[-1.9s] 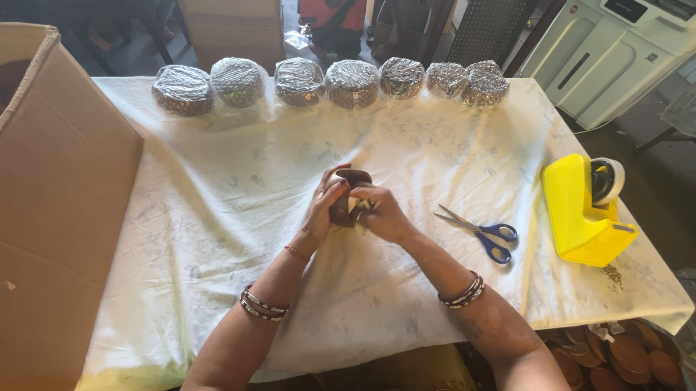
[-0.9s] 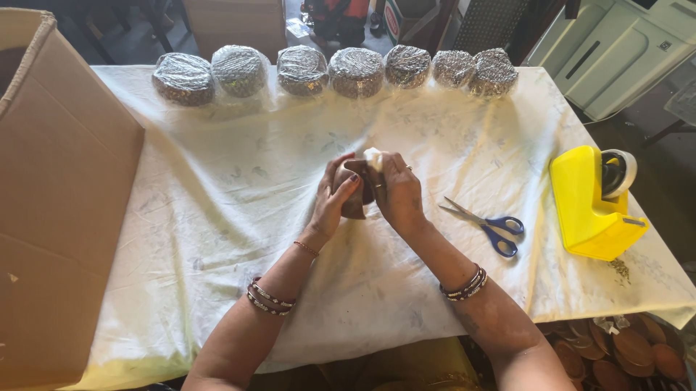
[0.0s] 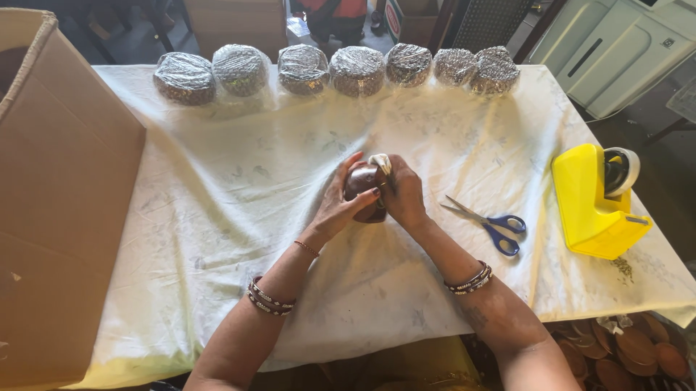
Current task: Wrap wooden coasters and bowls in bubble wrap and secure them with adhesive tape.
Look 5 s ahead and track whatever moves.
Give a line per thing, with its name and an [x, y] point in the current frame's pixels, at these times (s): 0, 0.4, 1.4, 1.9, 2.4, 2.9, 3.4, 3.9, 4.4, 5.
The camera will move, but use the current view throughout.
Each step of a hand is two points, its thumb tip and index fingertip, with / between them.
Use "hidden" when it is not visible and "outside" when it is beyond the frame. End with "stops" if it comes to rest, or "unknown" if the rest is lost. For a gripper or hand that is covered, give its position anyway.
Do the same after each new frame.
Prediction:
small brown wooden bowl: [365, 191] [358, 181] [371, 186] [359, 185] [367, 192] [373, 191] [366, 184] [369, 190] [357, 179] [372, 183]
small white wiping cloth: [382, 166] [395, 158] [388, 161] [383, 166] [384, 168] [388, 166] [387, 166] [387, 169] [398, 162] [391, 170]
left hand: [375, 195]/[361, 153] [359, 180]/[357, 154] [380, 194]/[366, 156] [365, 182]/[352, 152] [374, 195]/[365, 155] [375, 191]/[369, 158] [375, 191]/[357, 149] [376, 190]/[368, 158] [356, 172]/[346, 149] [383, 199]/[367, 149]
right hand: [379, 176]/[376, 162] [385, 162]/[392, 152] [386, 178]/[382, 159] [379, 166]/[381, 156] [377, 184]/[371, 169] [380, 175]/[378, 162] [377, 168]/[377, 161] [384, 179]/[377, 159] [388, 165]/[385, 149] [375, 179]/[372, 167]

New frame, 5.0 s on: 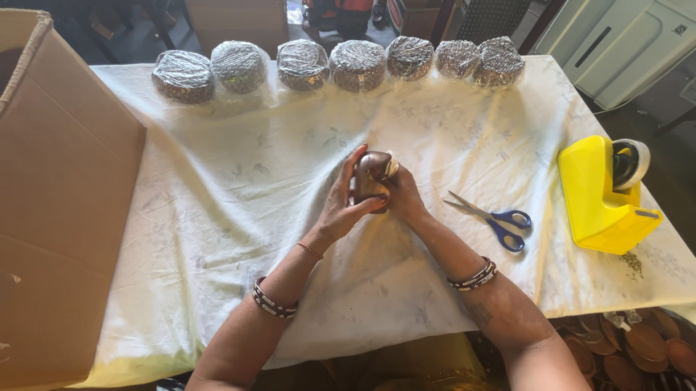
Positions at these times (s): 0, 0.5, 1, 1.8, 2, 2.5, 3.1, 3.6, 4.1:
small brown wooden bowl: [371, 180] [369, 182] [348, 170] [349, 175] [345, 173] [353, 178] stops
small white wiping cloth: [390, 166] [394, 164] [399, 154] [368, 175] [351, 183] [367, 191] [366, 200] [367, 211] [360, 195]
left hand: [382, 196]/[365, 145] [375, 189]/[365, 153] [335, 163]/[340, 144] [330, 161]/[347, 142] [329, 162]/[341, 144] [357, 177]/[351, 141] [347, 167]/[354, 149] [357, 178]/[351, 147] [346, 166]/[352, 152]
right hand: [374, 176]/[371, 163] [389, 175]/[379, 155] [384, 156]/[387, 140] [374, 175]/[386, 155] [365, 197]/[347, 171] [370, 189]/[357, 166] [362, 194]/[348, 184] [367, 194]/[358, 182] [364, 196]/[346, 177]

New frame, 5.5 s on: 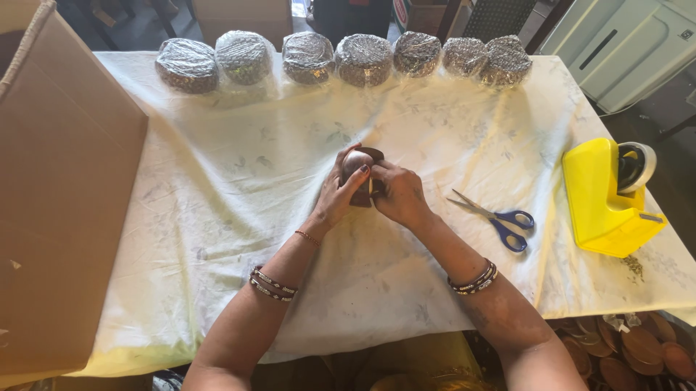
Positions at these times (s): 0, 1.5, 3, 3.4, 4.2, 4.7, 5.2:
small brown wooden bowl: [361, 176] [362, 175] [359, 174] [358, 174] [363, 177] [366, 177] [352, 164]
left hand: [366, 170]/[361, 144] [359, 163]/[359, 143] [360, 167]/[358, 141] [361, 168]/[355, 142] [362, 168]/[365, 145] [371, 175]/[367, 145] [329, 150]/[342, 135]
right hand: [381, 189]/[367, 168] [371, 188]/[362, 178] [375, 192]/[366, 182] [374, 192]/[366, 184] [376, 183]/[367, 171] [382, 185]/[373, 165] [383, 170]/[376, 163]

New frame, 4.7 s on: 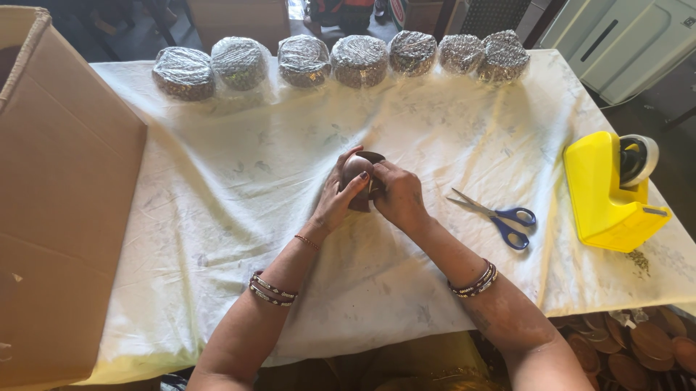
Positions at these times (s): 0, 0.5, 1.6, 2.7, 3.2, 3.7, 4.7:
small brown wooden bowl: [361, 179] [347, 167] [368, 188] [383, 189] [380, 182] [379, 193] [375, 189]
small white wiping cloth: [372, 186] [364, 179] [361, 194] [400, 167] [401, 154] [383, 189] [373, 184]
left hand: [366, 177]/[361, 147] [323, 154]/[337, 138] [378, 194]/[370, 181] [394, 213]/[384, 188] [393, 210]/[381, 200] [396, 212]/[386, 181] [386, 213]/[380, 203]
right hand: [378, 187]/[368, 167] [378, 172]/[371, 165] [347, 195]/[353, 173] [388, 155]/[385, 155] [387, 149]/[380, 150] [372, 173]/[378, 168] [359, 180]/[357, 170]

